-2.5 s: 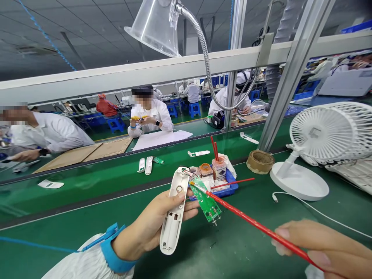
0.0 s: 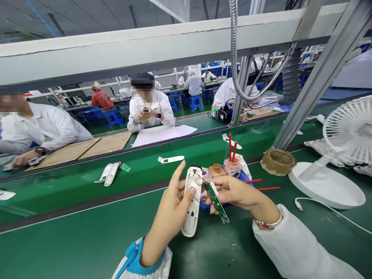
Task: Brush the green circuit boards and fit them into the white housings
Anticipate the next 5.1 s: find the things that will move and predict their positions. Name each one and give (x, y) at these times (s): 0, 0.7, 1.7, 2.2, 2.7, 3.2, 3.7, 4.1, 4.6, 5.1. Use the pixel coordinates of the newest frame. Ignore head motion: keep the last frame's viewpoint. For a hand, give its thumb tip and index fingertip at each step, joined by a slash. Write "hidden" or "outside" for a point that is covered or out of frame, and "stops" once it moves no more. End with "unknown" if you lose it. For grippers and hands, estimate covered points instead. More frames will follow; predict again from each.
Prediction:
white housing: (191, 201) (189, 180) (193, 192) (194, 197) (187, 197) (185, 198) (192, 198) (194, 200) (196, 202) (194, 206)
green circuit board: (216, 201) (204, 189) (198, 187) (198, 192) (198, 196) (197, 196) (194, 191) (194, 191) (194, 192) (193, 195)
left hand: (193, 186)/(188, 164) (189, 188)/(197, 174) (188, 180)/(181, 162) (190, 184)/(196, 170) (184, 183)/(192, 172) (185, 186)/(195, 176) (189, 187)/(185, 166) (194, 187)/(187, 166) (192, 186)/(185, 166) (193, 184)/(189, 168)
right hand: (218, 198)/(201, 189) (199, 181)/(197, 184) (197, 187)/(193, 170) (198, 192)/(195, 176) (197, 188)/(198, 175) (198, 188)/(203, 178) (197, 189)/(195, 177) (199, 188)/(196, 177) (198, 188)/(195, 176) (196, 196)/(188, 179)

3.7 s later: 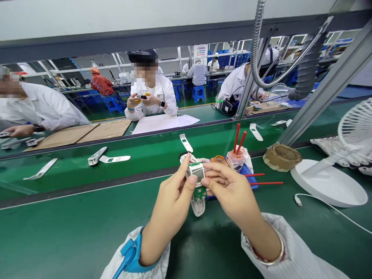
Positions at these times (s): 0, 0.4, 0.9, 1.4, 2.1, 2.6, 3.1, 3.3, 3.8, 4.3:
red-handled brush: (252, 184) (252, 184) (252, 184) (252, 184) (252, 184) (252, 184) (252, 184) (252, 184) (252, 184) (237, 175)
white housing: (195, 188) (197, 190) (199, 192) (197, 196) (197, 187) (193, 186) (194, 199) (196, 206) (168, 159) (185, 144)
green circuit board: (197, 181) (197, 180) (197, 182) (196, 185) (196, 178) (192, 177) (193, 185) (195, 188) (167, 155) hidden
left hand: (193, 176)/(189, 154) (198, 177)/(191, 155) (196, 175)/(188, 154) (196, 173)/(192, 156) (201, 176)/(194, 156) (195, 173)/(193, 163) (195, 178)/(184, 173) (198, 183)/(188, 174) (172, 145)/(172, 145) (187, 144)/(185, 141)
right hand: (201, 178)/(199, 166) (203, 178)/(200, 166) (201, 178)/(199, 166) (199, 185)/(192, 167) (202, 182)/(195, 160) (189, 181)/(184, 177) (188, 191)/(184, 180) (188, 195)/(183, 186) (231, 188)/(223, 179) (234, 173)/(231, 177)

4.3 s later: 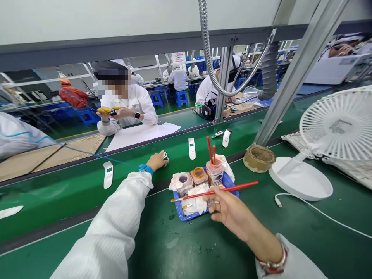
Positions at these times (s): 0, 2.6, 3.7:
white housing: hidden (115, 232) (130, 236)
green circuit board: hidden (145, 201) (163, 213)
left hand: (168, 157)/(166, 154) (123, 211)/(124, 208) (141, 215)/(143, 217)

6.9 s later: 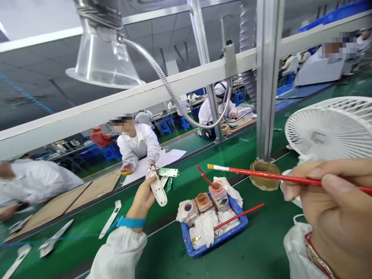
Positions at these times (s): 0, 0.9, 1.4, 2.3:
red-handled brush: (285, 177) (199, 196) (212, 196) (219, 233)
white housing: (156, 187) (132, 257) (125, 258) (137, 263)
green circuit board: (169, 172) (156, 230) (152, 233) (162, 250)
left hand: (157, 175)/(156, 170) (145, 223)/(137, 204) (144, 226)/(129, 205) (152, 233)/(144, 204)
right hand: (315, 179)/(318, 182) (190, 197)/(193, 206) (196, 197)/(200, 210) (207, 223)/(200, 236)

